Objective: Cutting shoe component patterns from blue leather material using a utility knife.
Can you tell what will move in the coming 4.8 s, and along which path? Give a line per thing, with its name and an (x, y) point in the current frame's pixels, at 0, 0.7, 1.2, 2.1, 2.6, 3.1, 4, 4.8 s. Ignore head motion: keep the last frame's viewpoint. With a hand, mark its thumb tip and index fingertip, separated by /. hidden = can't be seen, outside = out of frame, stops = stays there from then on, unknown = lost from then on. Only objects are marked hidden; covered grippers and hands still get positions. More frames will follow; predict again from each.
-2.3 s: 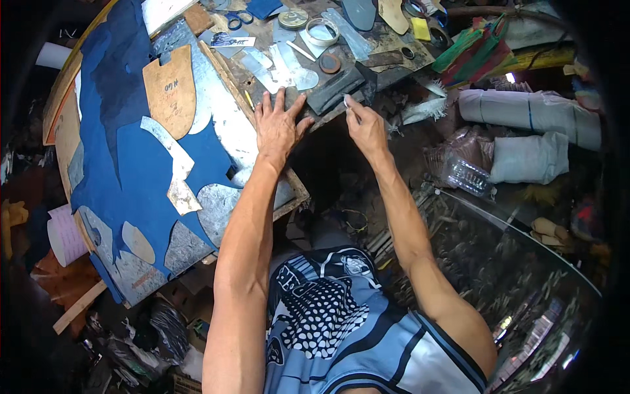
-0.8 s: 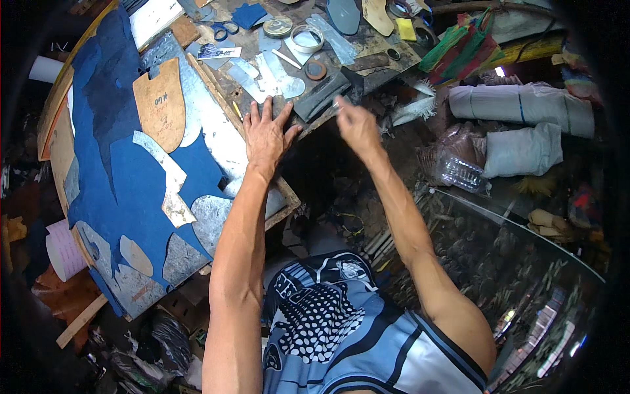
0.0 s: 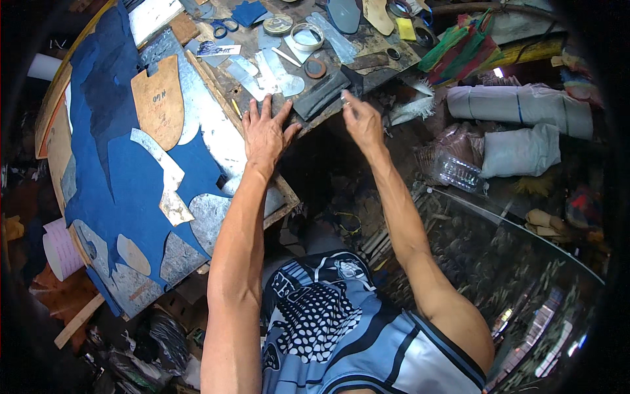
utility knife: (345, 98) (341, 102) (340, 106) (336, 109) (337, 107) (329, 110) (338, 106) (335, 105)
right hand: (344, 109)/(342, 96) (336, 115)/(335, 100) (332, 118)/(331, 104) (332, 121)/(330, 106) (333, 121)/(330, 106) (333, 120)/(331, 105) (334, 120)/(330, 106) (337, 125)/(325, 113)

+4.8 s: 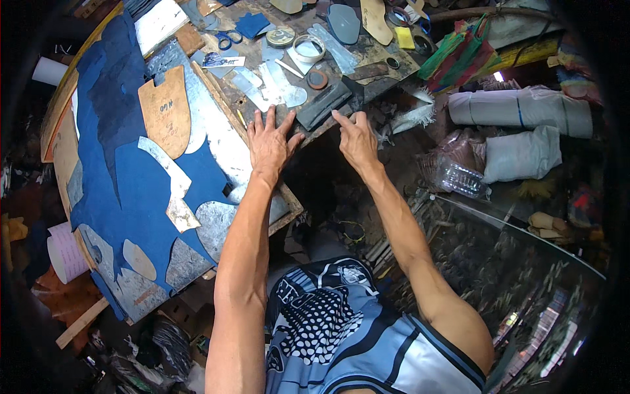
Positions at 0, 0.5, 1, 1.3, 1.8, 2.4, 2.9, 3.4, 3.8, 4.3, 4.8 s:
utility knife: (336, 116) (326, 125) (317, 134) (334, 118) (333, 118) (325, 125) (332, 129) (341, 115) (333, 120) (344, 113) (354, 123)
right hand: (338, 136)/(326, 124) (337, 136)/(327, 123) (334, 141)/(321, 129) (339, 137)/(327, 124) (336, 137)/(326, 126) (335, 140)/(323, 129) (338, 143)/(330, 127) (337, 128)/(336, 113) (331, 133)/(329, 117) (346, 125)/(346, 110) (363, 134)/(355, 119)

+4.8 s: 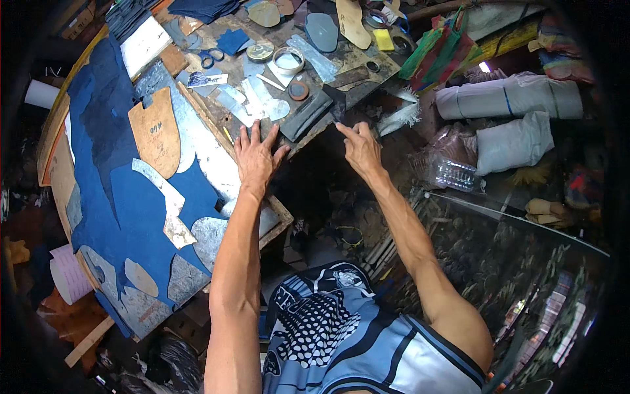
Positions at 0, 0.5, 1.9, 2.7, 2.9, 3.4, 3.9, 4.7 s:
utility knife: (340, 127) (348, 137) (252, 275) (132, 274) stops
left hand: (287, 146)/(275, 124) (286, 145)/(275, 123) (158, 279)/(152, 276) (163, 275)/(155, 273) (162, 275)/(154, 274) (162, 278)/(155, 277) stops
right hand: (349, 138)/(340, 123) (347, 132)/(347, 122) (238, 262)/(237, 249) (130, 272)/(130, 273) (131, 270)/(132, 272) (132, 271)/(133, 274) (131, 273)/(133, 275) (129, 266)/(131, 272)

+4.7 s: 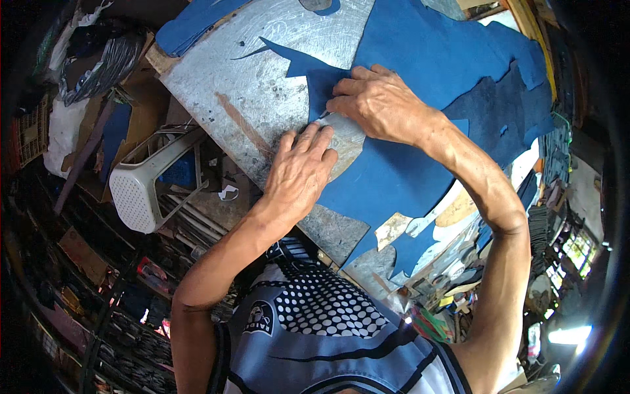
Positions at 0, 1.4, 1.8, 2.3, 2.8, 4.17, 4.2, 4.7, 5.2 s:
utility knife: (327, 113) (350, 101) (362, 101) (359, 108) (368, 118) (361, 154) (360, 155) (364, 166) (345, 217)
left hand: (327, 173)/(324, 156) (326, 174)/(325, 156) (326, 175)/(326, 156) (323, 162)/(341, 140) (322, 168)/(340, 140) (319, 172)/(347, 143) (319, 171)/(347, 142) (318, 171)/(347, 142) (295, 136)/(310, 109)
right hand: (350, 110)/(335, 105) (362, 99)/(350, 92) (368, 104)/(358, 95) (368, 113)/(359, 103) (377, 129)/(371, 117) (362, 162)/(364, 152) (361, 163)/(364, 153) (366, 176)/(368, 164) (353, 207)/(353, 195)

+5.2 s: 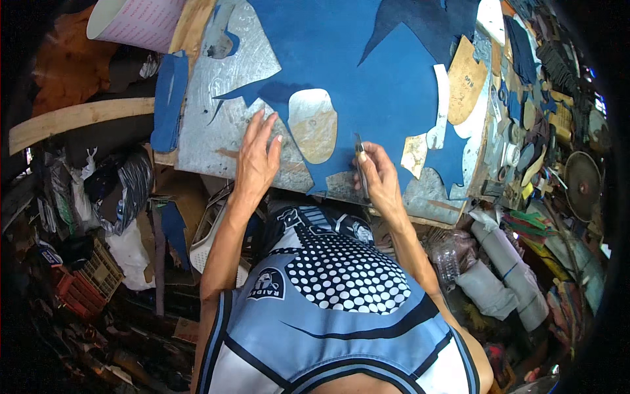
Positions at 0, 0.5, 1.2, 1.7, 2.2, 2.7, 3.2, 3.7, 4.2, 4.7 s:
utility knife: (361, 167) (368, 178) (346, 166) (350, 170) (345, 178) (379, 171) (356, 180) (357, 189) (398, 180) (455, 162)
small oval metal template: (313, 125) (313, 125) (314, 122) (319, 117) (316, 115) (347, 129) (298, 139) (173, 113) (372, 142) (455, 138)
left hand: (281, 138)/(276, 114) (277, 125)/(272, 113) (289, 126)/(273, 105) (314, 124)/(297, 105) (297, 118)/(301, 113) (293, 130)/(295, 119) (272, 143)/(272, 122) (156, 114)/(157, 97) (337, 131)/(339, 111) (393, 133)/(387, 116)
right hand: (360, 156)/(357, 147) (369, 168)/(371, 157) (342, 167)/(351, 153) (339, 168)/(345, 154) (347, 145)/(347, 136) (367, 155)/(370, 146) (340, 175)/(341, 163) (334, 180)/(335, 167) (384, 173)/(387, 157) (452, 155)/(454, 142)

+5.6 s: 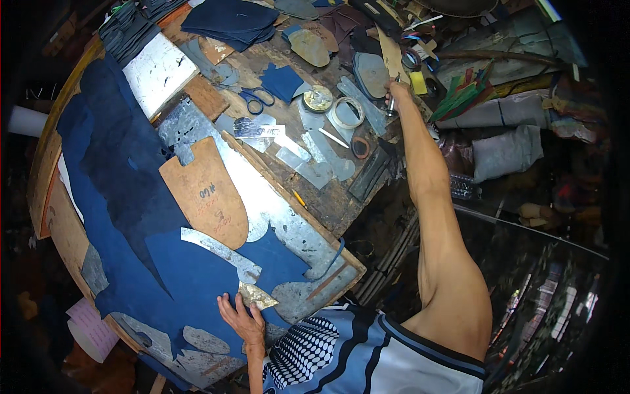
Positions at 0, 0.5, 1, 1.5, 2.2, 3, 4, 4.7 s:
utility knife: (392, 100) (343, 146) (306, 222) (354, 190) (286, 169) (283, 144) (240, 273) (334, 238)
large blue leather hide: (148, 266) (148, 266) (185, 281) (211, 272) (216, 280) (212, 250) (194, 281) (219, 257)
large notched U-shaped template: (205, 193) (205, 193) (205, 193) (205, 193) (225, 189) (245, 174) (190, 298) (249, 261)
left hand: (250, 303)/(237, 295) (183, 317)/(173, 312) (171, 323)/(163, 320) (218, 329)/(219, 330) (181, 337)/(177, 334) (132, 301)/(125, 302) (105, 314)/(105, 311) (135, 281)/(119, 280)
right hand: (381, 85)/(384, 81) (331, 147)/(332, 146) (298, 229)/(302, 210) (348, 201)/(352, 188) (263, 187)/(287, 154) (278, 154)/(294, 130) (237, 283)/(226, 253) (312, 221)/(314, 203)

